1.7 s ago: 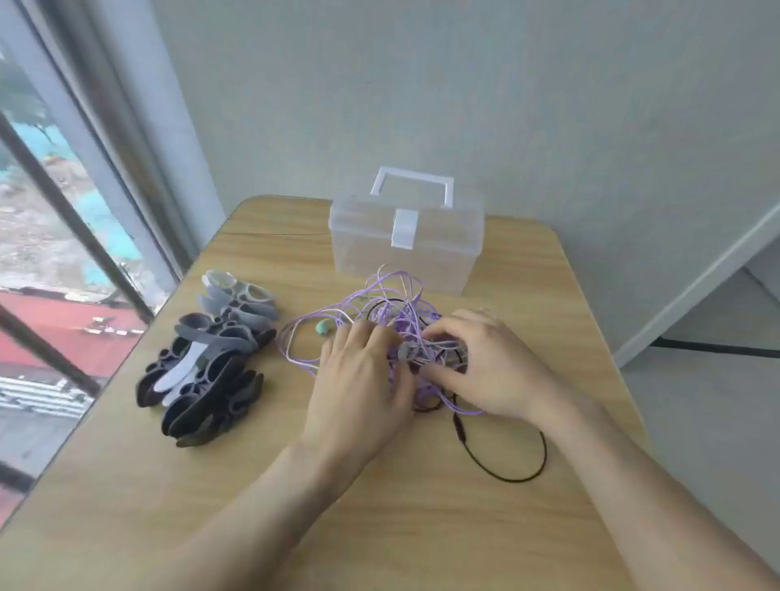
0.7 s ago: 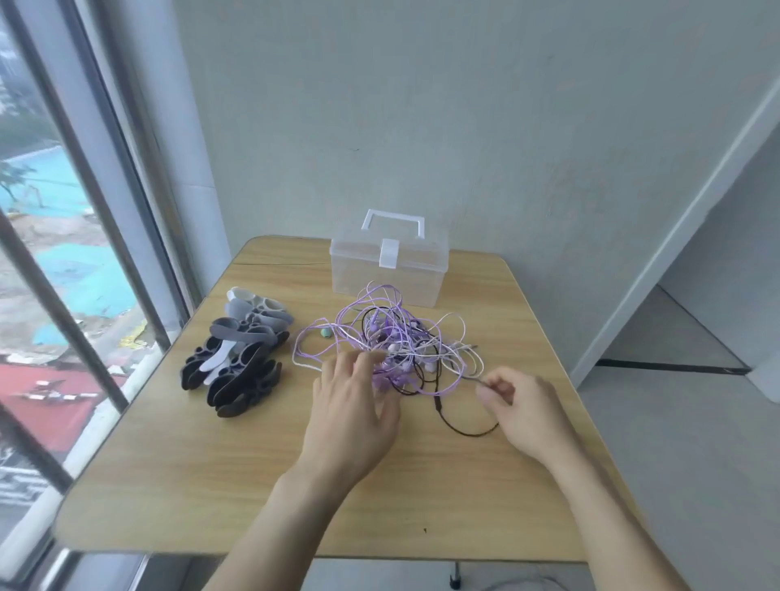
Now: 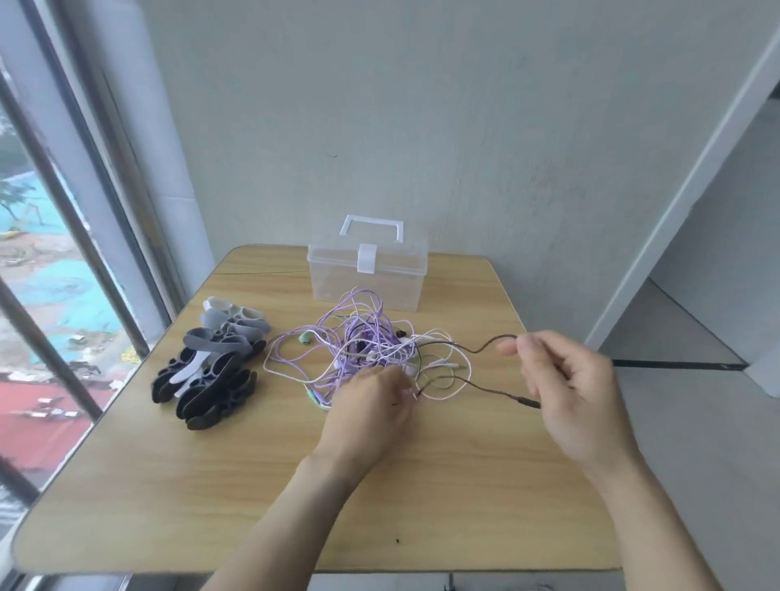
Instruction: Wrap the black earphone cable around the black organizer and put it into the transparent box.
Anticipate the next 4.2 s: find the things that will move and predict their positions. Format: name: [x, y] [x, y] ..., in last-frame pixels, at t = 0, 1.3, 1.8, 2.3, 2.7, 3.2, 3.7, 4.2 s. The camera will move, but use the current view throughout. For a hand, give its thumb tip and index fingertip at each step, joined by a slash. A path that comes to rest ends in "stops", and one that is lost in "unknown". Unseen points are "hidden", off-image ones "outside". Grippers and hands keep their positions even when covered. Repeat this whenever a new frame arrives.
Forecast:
black earphone cable: [487, 372] [435, 446] [485, 370] [445, 427] [440, 380] [482, 381] [431, 438] [446, 386]
tangle of purple, white and green earphones: [363, 347] [357, 346] [355, 349] [356, 345] [348, 343] [358, 356] [365, 362] [351, 362]
left hand: [406, 394]/[410, 393] [372, 385]/[386, 369] [352, 376]/[368, 351] [349, 379]/[363, 347] [351, 374]/[356, 357] [348, 379]/[331, 372] [349, 394]/[362, 332] [378, 390]/[397, 342]
right hand: [522, 334]/[498, 354] [430, 481]/[455, 462] [512, 344]/[511, 346] [427, 417]/[456, 413] [441, 345]/[447, 357] [500, 322]/[506, 345] [415, 484]/[464, 400] [434, 368]/[434, 379]

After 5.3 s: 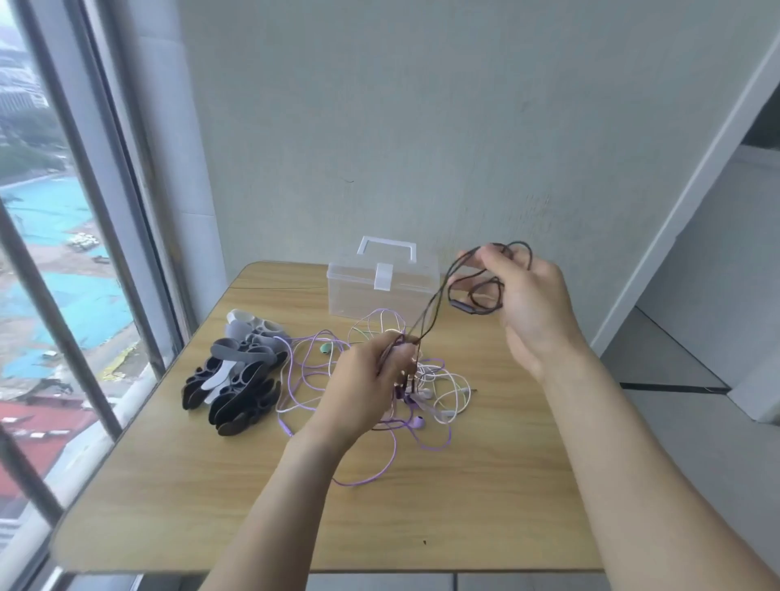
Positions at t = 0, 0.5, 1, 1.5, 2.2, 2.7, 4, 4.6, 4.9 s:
black earphone cable: [469, 286] [519, 358] [520, 366] [494, 355] [522, 354] [512, 366] [515, 394] [508, 384] [534, 356]
tangle of purple, white and green earphones: [375, 390] [386, 390] [387, 389] [381, 395] [390, 397] [389, 402] [387, 405] [378, 392] [377, 396]
left hand: [406, 344]/[417, 355] [360, 338]/[378, 359] [434, 439]/[445, 383] [453, 376]/[470, 368] [411, 352]/[418, 369] [399, 355]/[380, 357] [389, 363]/[395, 373] [448, 411]/[442, 370] [467, 429]/[459, 436]
right hand: [480, 251]/[481, 265] [544, 322]/[545, 340] [544, 319]/[532, 342] [513, 292]/[500, 325] [540, 306]/[528, 333] [517, 317]/[530, 343] [521, 316]/[554, 350] [517, 328]/[506, 346] [565, 289]/[555, 313]

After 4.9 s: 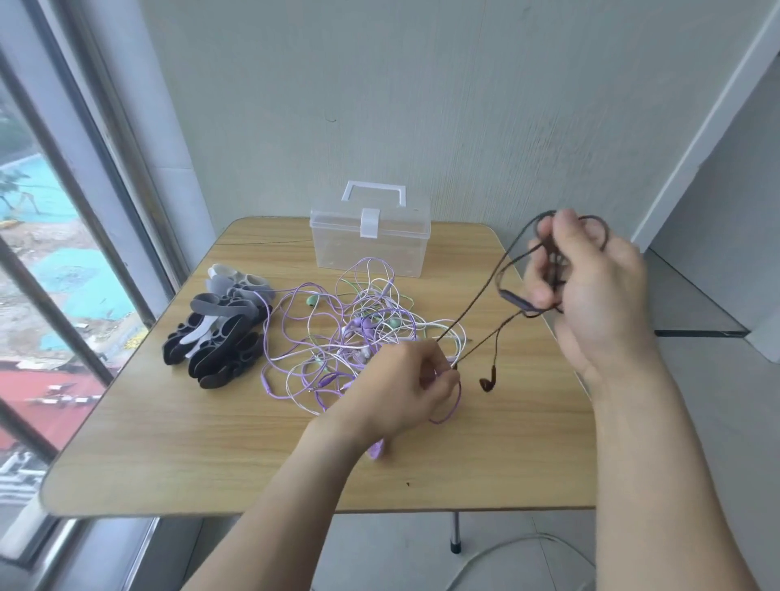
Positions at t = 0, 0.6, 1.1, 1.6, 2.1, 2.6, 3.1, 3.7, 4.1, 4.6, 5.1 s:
black earphone cable: [522, 292] [565, 275] [560, 304] [467, 423] [516, 331] [491, 399] [490, 399] [510, 381] [490, 388] [485, 396] [489, 403]
tangle of purple, white and green earphones: [358, 344] [362, 345] [371, 346] [363, 335] [362, 338] [363, 342] [398, 309] [398, 301] stops
left hand: [453, 374]/[445, 381] [391, 337]/[394, 365] [354, 342]/[365, 306] [408, 382]/[419, 381] [373, 358]/[361, 381] [349, 400]/[288, 380] [410, 318]/[405, 330] [464, 307]/[475, 326] [368, 333]/[384, 357] [339, 329]/[362, 343] [328, 317]/[339, 338]
right hand: [555, 214]/[543, 241] [624, 199]/[608, 238] [576, 244]/[570, 270] [408, 422]/[433, 380] [522, 252]/[507, 260] [465, 351]/[466, 369] [466, 345]/[467, 364] [459, 320]/[455, 348] [462, 323]/[460, 345] [493, 291]/[488, 276] [430, 322]/[425, 344]

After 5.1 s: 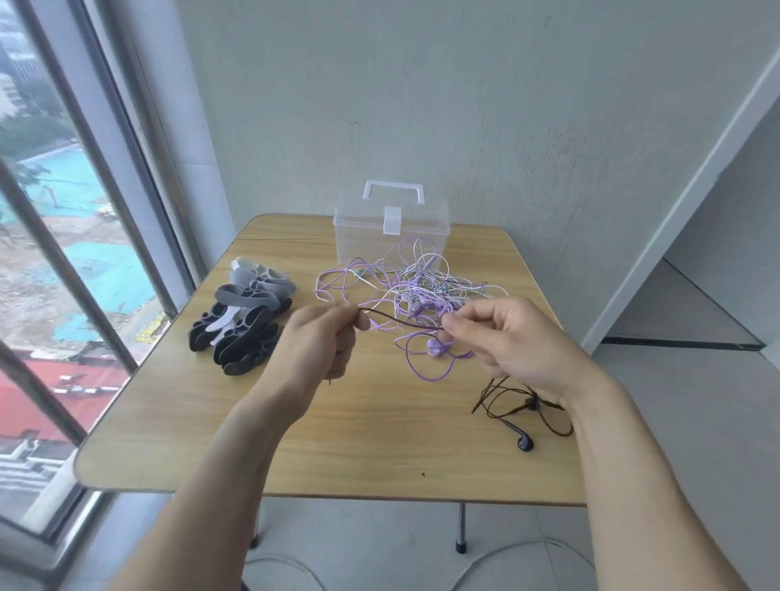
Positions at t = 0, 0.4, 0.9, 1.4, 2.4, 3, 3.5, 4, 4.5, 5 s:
black earphone cable: [506, 396] [487, 406] [489, 400] [491, 415] [486, 409] [497, 412] [493, 417] [480, 410] [481, 437] [471, 381]
left hand: [349, 308]/[361, 329] [369, 294]/[394, 289] [367, 299]/[381, 286] [401, 357]/[422, 361] [412, 338]/[430, 360] [376, 303]/[401, 285] [395, 366]/[421, 366] [366, 311]/[366, 313] [378, 374]/[395, 393] [374, 330]/[351, 348]
right hand: [449, 316]/[444, 337] [400, 351]/[410, 366] [399, 365]/[414, 378] [390, 401]/[400, 410] [412, 317]/[418, 342] [403, 346]/[405, 366] [414, 337]/[415, 349] [411, 337]/[407, 354] [390, 385]/[410, 405] [431, 323]/[443, 359]

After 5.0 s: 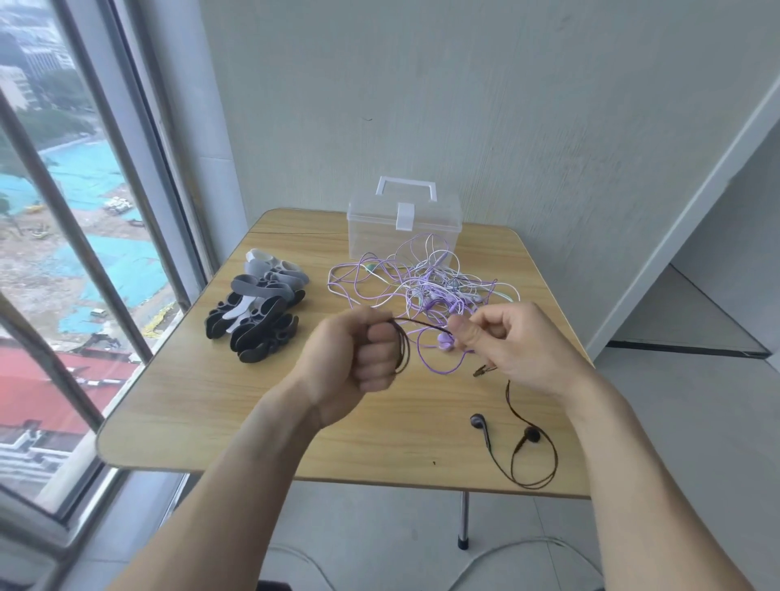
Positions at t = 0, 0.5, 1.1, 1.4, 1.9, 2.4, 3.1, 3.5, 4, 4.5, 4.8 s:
black earphone cable: [485, 372] [468, 378] [453, 382] [426, 384] [461, 414] [453, 414] [478, 425] [435, 378] [406, 355] [404, 332] [393, 317]
left hand: [390, 320]/[369, 336] [361, 321]/[341, 335] [373, 320]/[361, 330] [372, 313]/[394, 300] [425, 336]/[427, 393] [424, 342]/[424, 370] [404, 332]/[419, 355] [427, 332]/[409, 368] [397, 310]/[393, 345] [383, 299]/[371, 325] [365, 301]/[371, 303]
right hand: [449, 313]/[457, 350] [467, 315]/[476, 298] [424, 328]/[424, 354] [403, 377]/[399, 393] [426, 360]/[443, 368] [429, 335]/[423, 353] [409, 379]/[409, 390] [434, 343]/[450, 336] [403, 340]/[401, 345] [427, 316]/[423, 341] [437, 317]/[432, 339]

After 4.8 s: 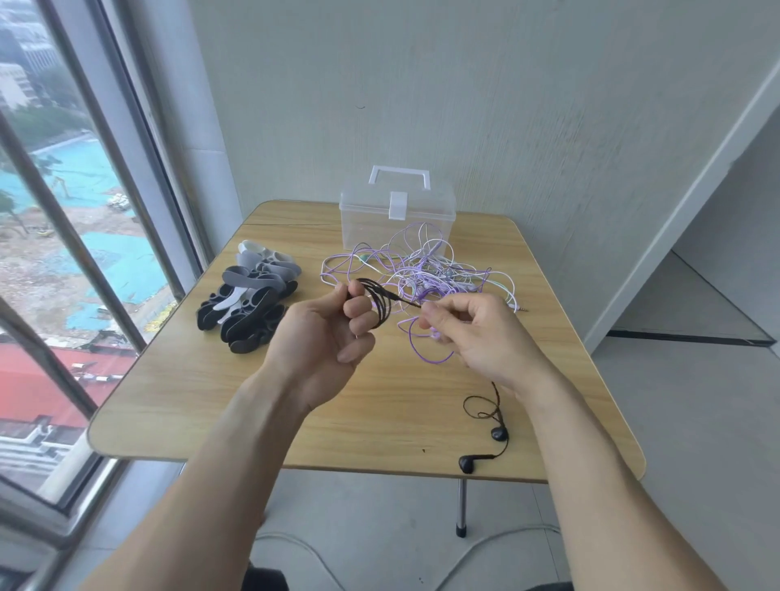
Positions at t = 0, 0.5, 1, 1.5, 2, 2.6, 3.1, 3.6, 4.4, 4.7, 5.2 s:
black earphone cable: [380, 305] [383, 323] [415, 358] [424, 360] [386, 315] [424, 372] [401, 343] [371, 333] [383, 334] [400, 331] [418, 307]
left hand: [352, 289]/[357, 291] [374, 331]/[396, 333] [431, 327]/[436, 355] [444, 355]/[444, 374] [367, 298]/[380, 302] [419, 329]/[420, 378] [393, 305]/[359, 328] [365, 311]/[364, 328] [356, 296]/[373, 330] [362, 292]/[385, 323] [322, 301]/[321, 294]
right hand: [425, 304]/[421, 327] [394, 354]/[386, 368] [426, 313]/[422, 337] [427, 319]/[430, 341] [435, 321]/[434, 334] [416, 357]/[429, 378] [417, 325]/[417, 334] [381, 316]/[378, 339] [384, 293]/[374, 339] [394, 303]/[382, 315] [429, 284]/[420, 299]

